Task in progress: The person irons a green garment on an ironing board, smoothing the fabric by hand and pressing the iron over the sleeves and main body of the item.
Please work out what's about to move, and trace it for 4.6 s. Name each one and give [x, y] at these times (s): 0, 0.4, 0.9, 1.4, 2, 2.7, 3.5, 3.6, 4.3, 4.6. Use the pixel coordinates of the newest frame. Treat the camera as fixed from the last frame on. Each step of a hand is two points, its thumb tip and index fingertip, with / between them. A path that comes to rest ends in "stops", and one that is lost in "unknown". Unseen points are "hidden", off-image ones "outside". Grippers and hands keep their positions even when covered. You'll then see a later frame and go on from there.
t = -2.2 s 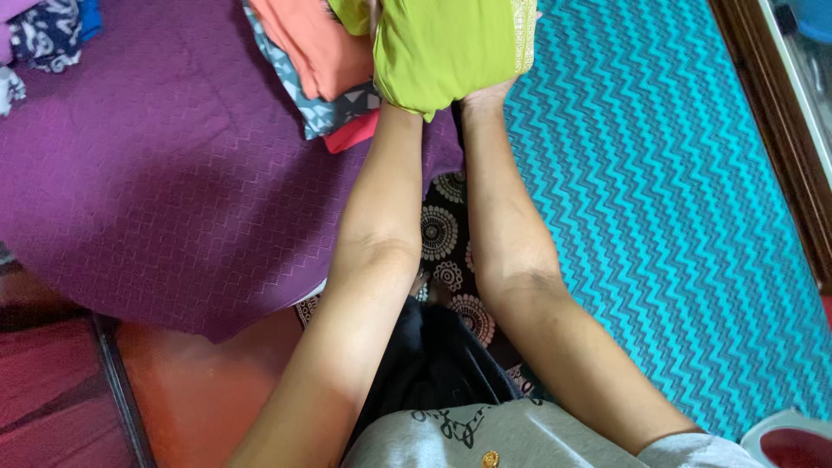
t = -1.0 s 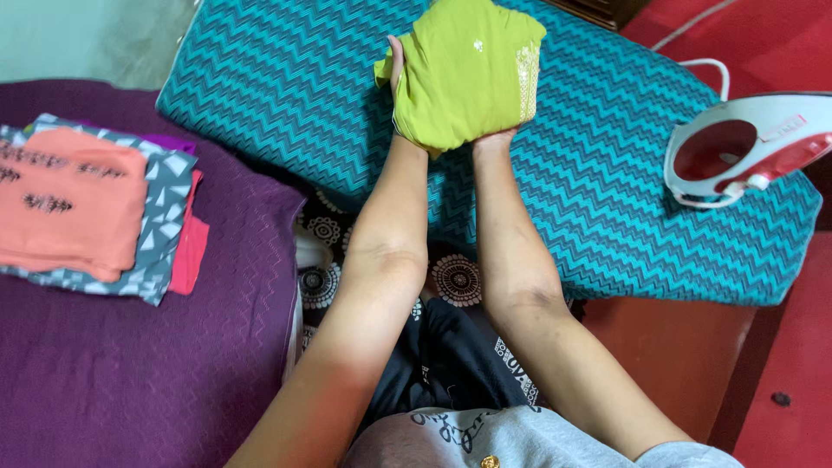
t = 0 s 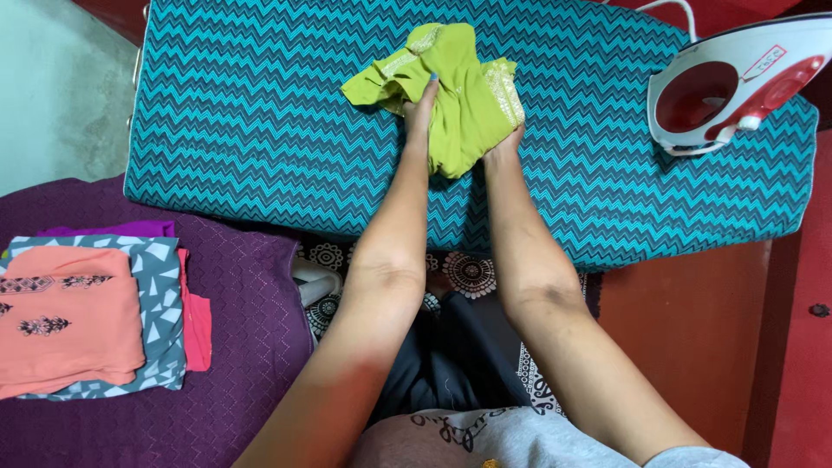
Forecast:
lime green embroidered tunic: [451, 96] [451, 98] [447, 101] [448, 99] [431, 59] [408, 79] [411, 78] [408, 77] [377, 86] [376, 85]
left hand: [436, 75]/[430, 80] [432, 83]/[427, 88] [428, 94]/[433, 107] [425, 89]/[429, 97] outside [241, 61]/[246, 64] [388, 91]/[386, 80] [351, 78]/[352, 65] [328, 101]/[326, 94] [328, 104]/[331, 98]
right hand: [513, 98]/[499, 80] [512, 101]/[500, 81] [509, 104]/[496, 92] [509, 98]/[505, 98] [612, 87]/[615, 91] [644, 137]/[642, 140] [592, 111]/[589, 120] [625, 129]/[616, 129] [531, 146]/[565, 116] [527, 146]/[551, 119]

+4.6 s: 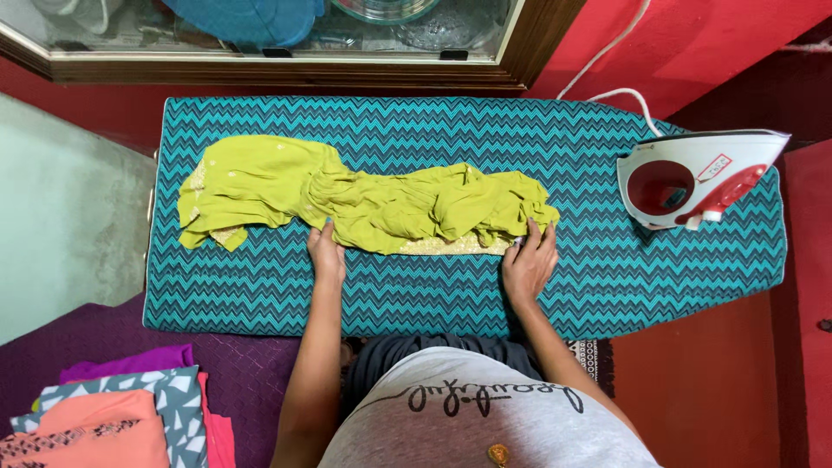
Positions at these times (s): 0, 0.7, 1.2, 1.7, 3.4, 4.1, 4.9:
lime green embroidered tunic: [370, 204] [369, 202] [406, 204] [404, 191] [380, 193] [375, 185] [369, 194]
left hand: [328, 221]/[330, 214] [433, 236]/[407, 201] [457, 126]/[456, 119] [434, 219]/[427, 199] unknown
right hand: [516, 245]/[534, 220] [507, 235]/[524, 208] [578, 208]/[572, 213] [542, 228]/[556, 198] [565, 236]/[581, 204] [612, 255]/[625, 247] [612, 245]/[607, 246]

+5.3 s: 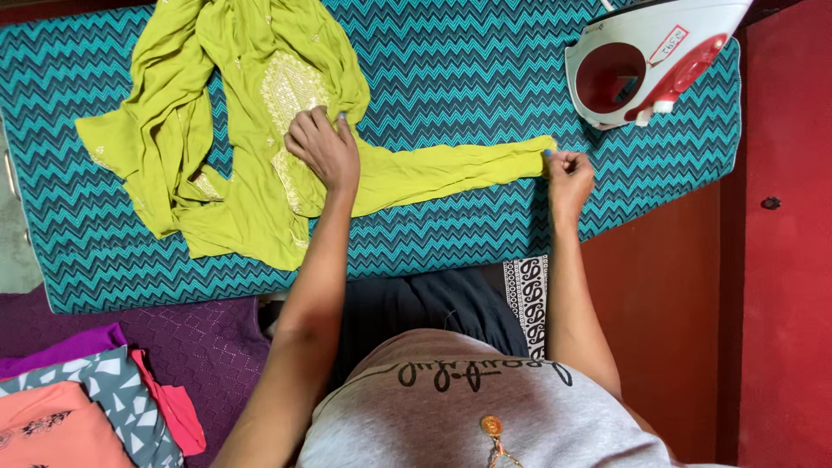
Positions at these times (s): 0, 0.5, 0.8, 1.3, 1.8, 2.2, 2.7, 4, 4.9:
lime green embroidered tunic: [276, 124] [263, 103] [265, 102] [261, 101] [261, 107] [262, 109] [263, 112] [270, 119] [268, 124]
red and white steam iron: [647, 60] [647, 60] [647, 60] [647, 60] [647, 60] [647, 60] [647, 60] [647, 60] [633, 47]
left hand: [339, 113]/[320, 108] [324, 82]/[306, 78] [363, 172]/[357, 155] [335, 186]/[333, 180] [367, 157]/[362, 146] [365, 157]/[362, 146] [368, 156]/[362, 139] [397, 181]/[389, 135] [362, 147]/[363, 135]
right hand: [555, 151]/[562, 159] [542, 137]/[549, 134] [524, 133]/[524, 142] [524, 146]/[519, 152] [508, 153]/[500, 153] [531, 142]/[526, 133] [498, 171]/[493, 156] [557, 138]/[548, 130] [625, 101]/[635, 68]

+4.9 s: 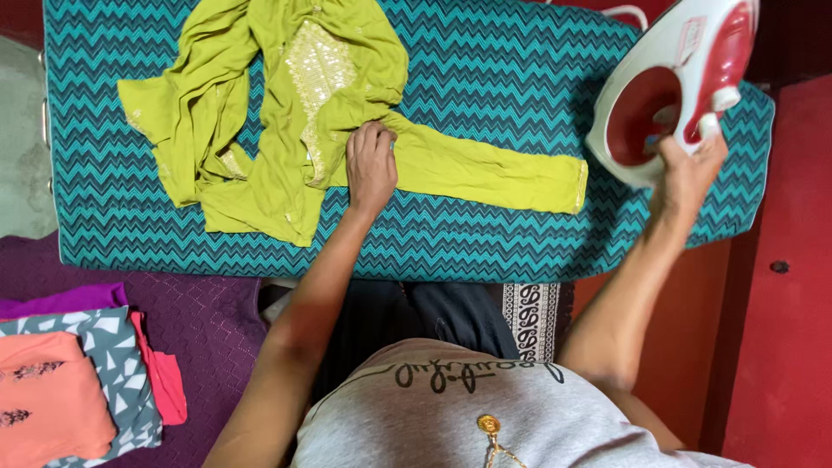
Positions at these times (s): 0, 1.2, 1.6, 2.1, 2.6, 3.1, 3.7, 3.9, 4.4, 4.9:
lime green embroidered tunic: [303, 110] [297, 101] [293, 102] [298, 93] stops
red and white steam iron: [673, 91] [471, 179] [437, 174] [462, 168] [529, 171] [590, 192] [512, 199] [510, 213] [495, 194] [472, 178]
left hand: [391, 148]/[393, 136] [342, 119]/[354, 93] [336, 112]/[351, 89] [398, 144]/[404, 124] [429, 155]/[416, 119] [429, 157]/[416, 119] [383, 145]/[393, 113] [375, 142]/[386, 107] [374, 141]/[385, 106] [370, 137]/[380, 103]
right hand: [658, 142]/[673, 112] [473, 187]/[486, 164] [445, 186]/[449, 161] [473, 181]/[495, 157] [534, 177]/[567, 168] [593, 198]/[633, 193] [516, 224]/[533, 195] [511, 235]/[528, 208] [503, 208]/[526, 182] [474, 190]/[501, 167]

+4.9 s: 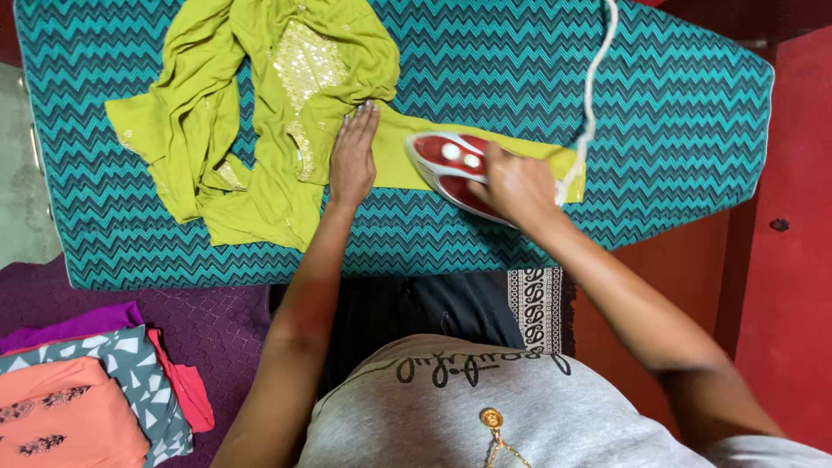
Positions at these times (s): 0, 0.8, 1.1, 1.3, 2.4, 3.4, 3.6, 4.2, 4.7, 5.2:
lime green embroidered tunic: [293, 104] [293, 104] [293, 104] [293, 104] [306, 116] [399, 58] [398, 55] [400, 34] stops
red and white steam iron: [473, 175] [588, 177] [676, 168] [732, 88] [698, 147] stops
left hand: [366, 140]/[374, 105] [371, 146]/[373, 110] [383, 179]/[374, 140] [382, 185]/[377, 142] [422, 173]/[409, 142] [415, 156]/[414, 134] [388, 152]/[376, 129] [341, 153]/[300, 134] [327, 202]/[328, 192] [349, 196]/[321, 193]
right hand: [476, 187]/[502, 162] [591, 174]/[629, 164] [684, 172]/[720, 164] [728, 115]/[757, 110] [460, 126]/[459, 116] [473, 116]/[477, 90] [458, 103]/[466, 65] [536, 84]/[534, 73] [530, 101]/[531, 84] [545, 93]/[562, 85]

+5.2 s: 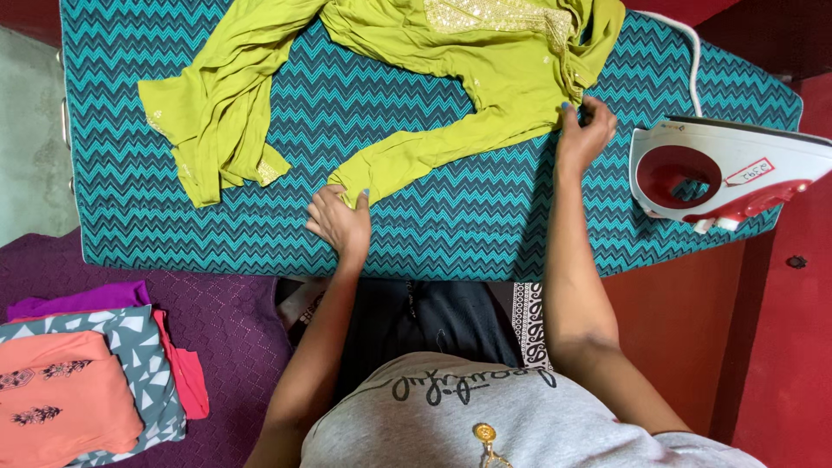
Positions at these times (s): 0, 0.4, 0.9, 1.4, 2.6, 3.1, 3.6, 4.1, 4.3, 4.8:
red and white steam iron: [722, 173] [722, 173] [722, 173] [722, 173] [722, 173] [722, 173] [726, 165] [546, 146] [503, 188] [465, 161]
left hand: [364, 195]/[338, 189] [334, 181]/[326, 184] [300, 157]/[293, 159] [325, 161]/[305, 155] [326, 216]/[328, 171] [321, 197]/[319, 179] [313, 184]/[316, 177] [311, 201]/[306, 152] [304, 204]/[289, 148] [303, 204]/[277, 148]
right hand: [569, 109]/[586, 103] [604, 92]/[607, 101] [590, 102]/[603, 100] [555, 103]/[574, 83] [554, 57]/[578, 19] [619, 199]/[640, 197] [684, 187]/[731, 198] [572, 154]/[590, 126] [516, 189]/[535, 160] [472, 160]/[493, 136]

